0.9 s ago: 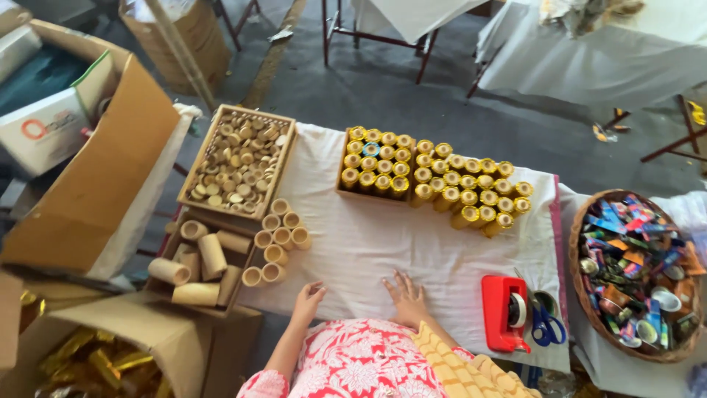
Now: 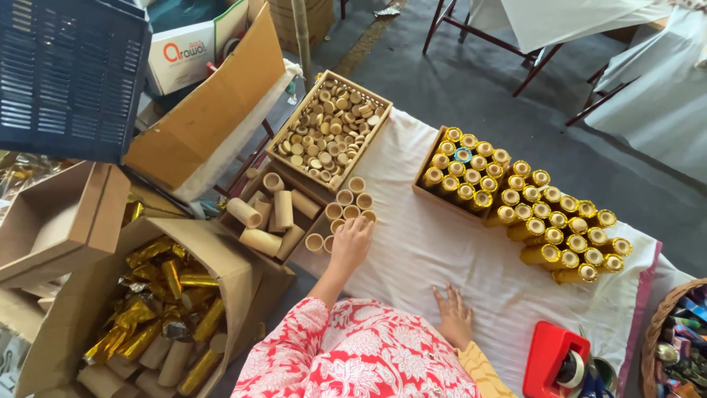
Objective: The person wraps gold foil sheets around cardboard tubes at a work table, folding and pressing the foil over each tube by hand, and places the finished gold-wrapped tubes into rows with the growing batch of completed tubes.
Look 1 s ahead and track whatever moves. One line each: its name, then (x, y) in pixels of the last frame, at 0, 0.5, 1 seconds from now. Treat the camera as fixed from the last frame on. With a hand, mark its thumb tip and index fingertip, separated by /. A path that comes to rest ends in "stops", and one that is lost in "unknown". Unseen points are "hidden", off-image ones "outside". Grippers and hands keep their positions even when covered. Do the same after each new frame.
brown cardboard tube: (367, 220) (402, 233) (441, 282)
left hand: (370, 236)/(371, 228) (402, 239)/(402, 240) (429, 294)/(438, 285)

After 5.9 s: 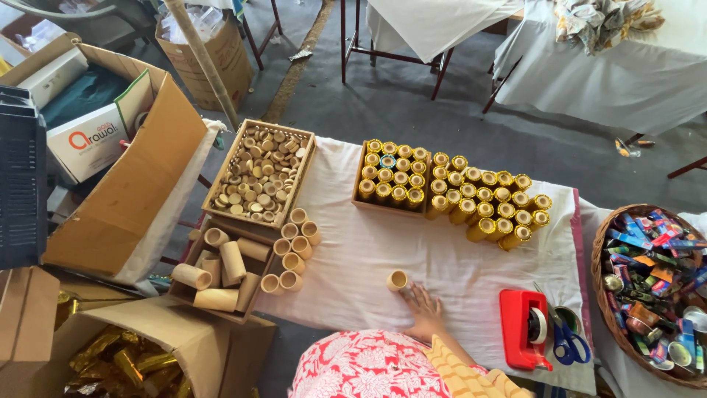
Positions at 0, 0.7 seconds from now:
left hand: (93, 369)/(87, 366) (281, 271)/(279, 264)

